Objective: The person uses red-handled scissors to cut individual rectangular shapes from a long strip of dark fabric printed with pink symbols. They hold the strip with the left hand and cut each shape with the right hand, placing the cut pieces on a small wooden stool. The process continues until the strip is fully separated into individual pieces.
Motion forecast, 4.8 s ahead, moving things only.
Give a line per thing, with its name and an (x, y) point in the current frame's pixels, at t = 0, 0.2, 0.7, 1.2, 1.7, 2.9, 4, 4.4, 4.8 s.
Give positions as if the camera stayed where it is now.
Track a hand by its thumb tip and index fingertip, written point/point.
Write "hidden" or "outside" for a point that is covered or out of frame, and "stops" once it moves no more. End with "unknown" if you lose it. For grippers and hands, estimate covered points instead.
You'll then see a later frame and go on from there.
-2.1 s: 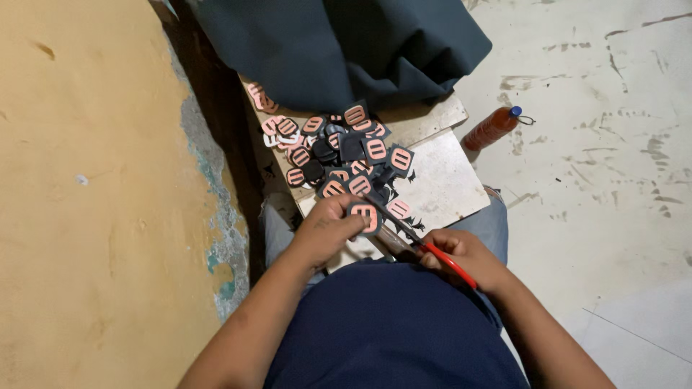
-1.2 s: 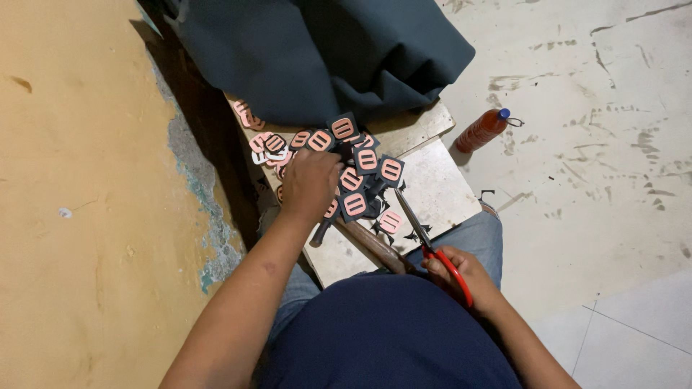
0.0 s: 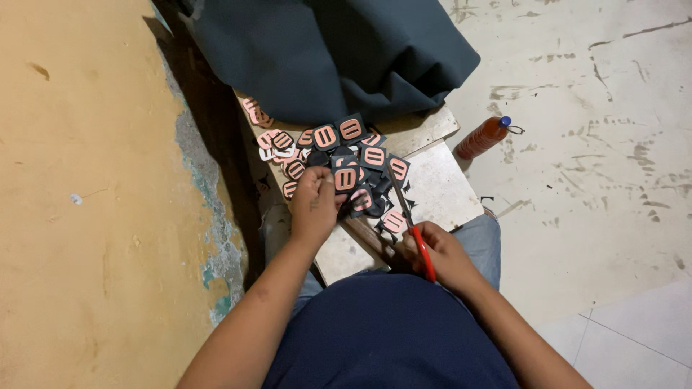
red-handled scissors: (412, 225) (409, 210) (396, 217) (407, 209) (413, 205) (389, 227) (394, 229) stops
dark fabric patch with pink symbol: (345, 178) (349, 183) (368, 222) (362, 221) (355, 214) (343, 189) (345, 197) (343, 200) (344, 188)
left hand: (331, 174)/(333, 172) (332, 183)/(338, 180) (369, 222)/(370, 216) (361, 216)/(360, 214) (354, 210)/(350, 207) (344, 190)/(337, 181) (347, 197)/(337, 179) (346, 200)/(337, 181) (347, 189)/(342, 182)
right hand: (407, 240)/(406, 238) (399, 232)/(401, 223) (379, 241)/(387, 226) (387, 238)/(397, 216) (392, 225)/(403, 214) (386, 238)/(377, 232) (392, 240)/(387, 238) stops

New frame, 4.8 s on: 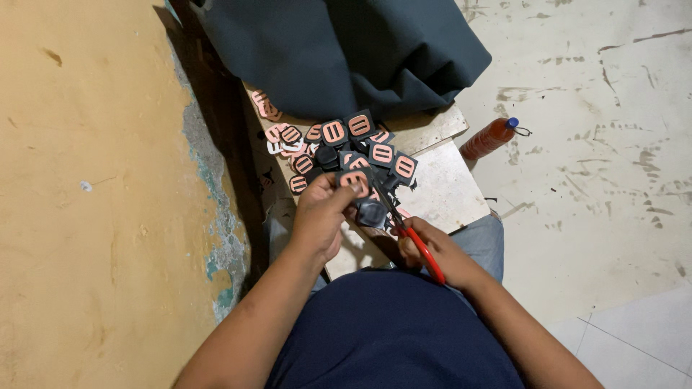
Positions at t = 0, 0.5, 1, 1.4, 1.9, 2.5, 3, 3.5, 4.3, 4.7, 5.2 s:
red-handled scissors: (402, 225) (399, 221) (407, 225) (415, 227) (404, 229) (404, 228) (405, 227) (412, 233) stops
dark fabric patch with pink symbol: (354, 184) (367, 199) (365, 204) (369, 209) (370, 210) (370, 209) (371, 209) (369, 215) stops
left hand: (357, 185)/(352, 177) (369, 199)/(374, 196) (366, 205)/(374, 201) (370, 207)/(371, 197) (377, 209)/(379, 206) (377, 208)/(383, 204) (378, 209)/(382, 205) (373, 214)/(382, 209) (376, 212)/(375, 198) (376, 210)/(382, 207) (376, 212)/(382, 210)

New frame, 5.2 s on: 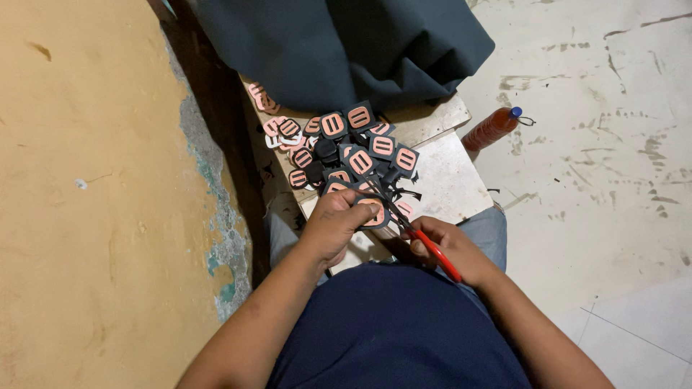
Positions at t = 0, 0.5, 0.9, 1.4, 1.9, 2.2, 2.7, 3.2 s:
dark fabric patch with pink symbol: (371, 212) (370, 215) (371, 204) (346, 183) (370, 207) (371, 209) (369, 212) (363, 212)
left hand: (377, 207)/(383, 204) (375, 215)/(381, 207) (373, 202)/(379, 194) (351, 181)/(353, 176) (374, 204)/(381, 197) (373, 207)/(381, 201) (372, 209)/(380, 203) (365, 210)/(370, 201)
right hand: (411, 245)/(405, 242) (426, 255)/(427, 251) (417, 255)/(414, 249) (418, 254)/(412, 249) (411, 245)/(403, 239) (409, 245)/(401, 240) (413, 245)/(408, 244) (416, 242)/(422, 237)

